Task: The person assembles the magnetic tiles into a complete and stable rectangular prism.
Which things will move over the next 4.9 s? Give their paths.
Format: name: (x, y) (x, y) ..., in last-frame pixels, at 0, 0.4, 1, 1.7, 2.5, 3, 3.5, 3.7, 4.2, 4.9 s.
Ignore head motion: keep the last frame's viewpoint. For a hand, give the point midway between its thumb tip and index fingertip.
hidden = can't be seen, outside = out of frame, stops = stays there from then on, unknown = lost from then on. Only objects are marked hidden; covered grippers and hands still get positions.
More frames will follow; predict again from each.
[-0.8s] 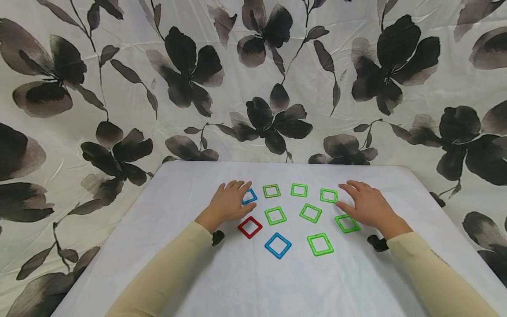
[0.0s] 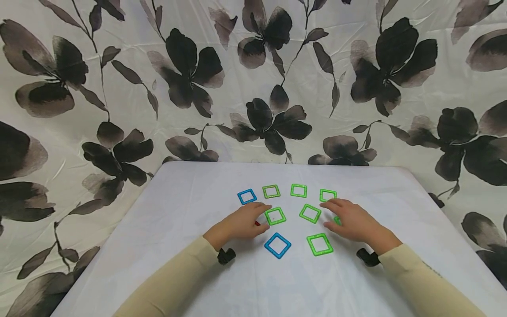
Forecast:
blue square magnetic tile: (278, 246) (278, 246) (279, 246) (281, 245) (284, 242) (285, 241) stops
green square magnetic tile: (320, 245) (320, 245) (320, 244) (317, 245) (310, 242) (307, 242) stops
left hand: (263, 215) (273, 232) (279, 248) (279, 246) (280, 244) (281, 243) (282, 243) (282, 243) (282, 243) (272, 232)
right hand: (315, 214) (311, 223) (309, 241) (304, 243) (297, 241) (295, 240) stops

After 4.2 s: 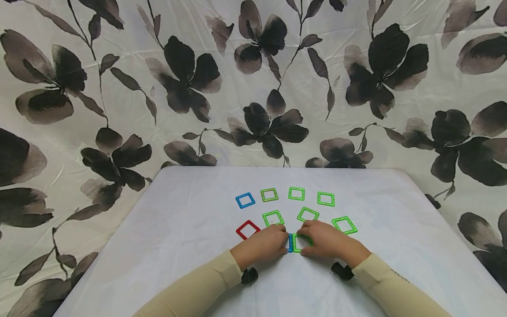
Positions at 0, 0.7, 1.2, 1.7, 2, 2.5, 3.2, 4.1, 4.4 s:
red square magnetic tile: (248, 230) (248, 230) (250, 229) (251, 229) (254, 229) (261, 228) (265, 229) (267, 232) (270, 234)
left hand: (280, 245) (270, 235) (246, 231) (246, 229) (249, 229) (257, 227) (260, 228) (263, 230) (265, 230)

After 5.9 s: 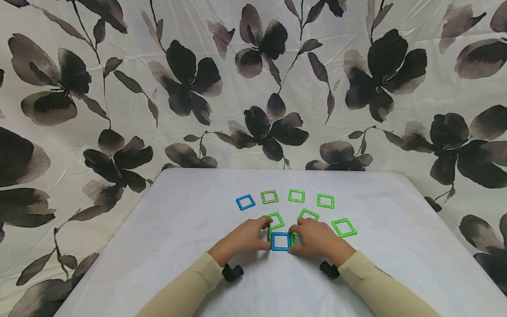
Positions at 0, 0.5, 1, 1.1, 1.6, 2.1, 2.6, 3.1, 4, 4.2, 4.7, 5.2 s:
right hand: (282, 242) (281, 241) (284, 240) (288, 239) (302, 236) (312, 233) (322, 232) (331, 233) (336, 238) (336, 238) (335, 235) (332, 230)

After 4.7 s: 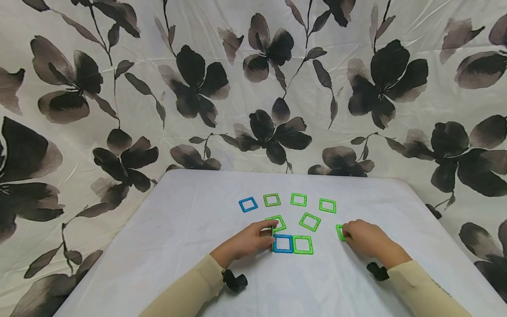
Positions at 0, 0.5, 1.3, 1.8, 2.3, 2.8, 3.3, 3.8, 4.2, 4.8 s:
green square magnetic tile: (345, 232) (343, 230) (338, 231) (330, 233) (321, 234) (313, 237) (314, 238) (329, 240) (327, 243) (315, 247)
right hand: (337, 238) (334, 233) (328, 229) (319, 229) (310, 229) (303, 232) (304, 233) (316, 232) (316, 236) (304, 240)

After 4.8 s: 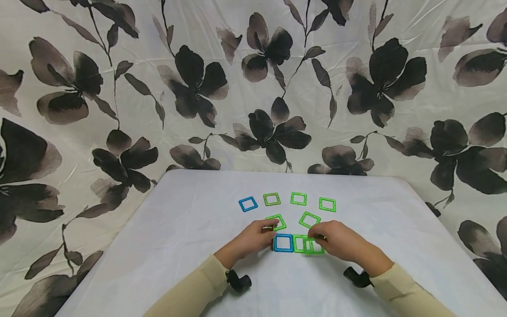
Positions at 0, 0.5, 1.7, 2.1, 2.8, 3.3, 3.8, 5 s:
green square magnetic tile: (314, 246) (302, 248) (289, 247) (287, 246) stops
right hand: (303, 239) (291, 241) (281, 241) (279, 241) (276, 239) (276, 238) (276, 239) (282, 233)

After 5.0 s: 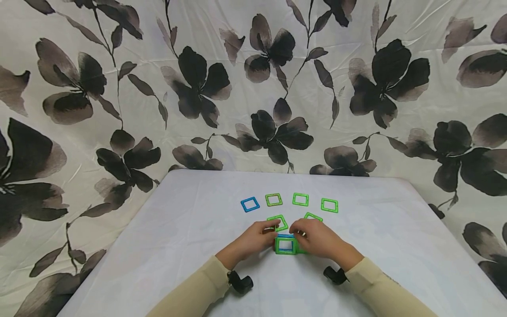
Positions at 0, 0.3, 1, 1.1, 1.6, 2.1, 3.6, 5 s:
green square magnetic tile: (312, 221) (312, 221) (312, 221) (312, 221) (311, 221) (311, 221) (318, 221) (324, 243)
right hand: (284, 233) (289, 231) (295, 228) (296, 227) (298, 227) (301, 225) (309, 219) (316, 235)

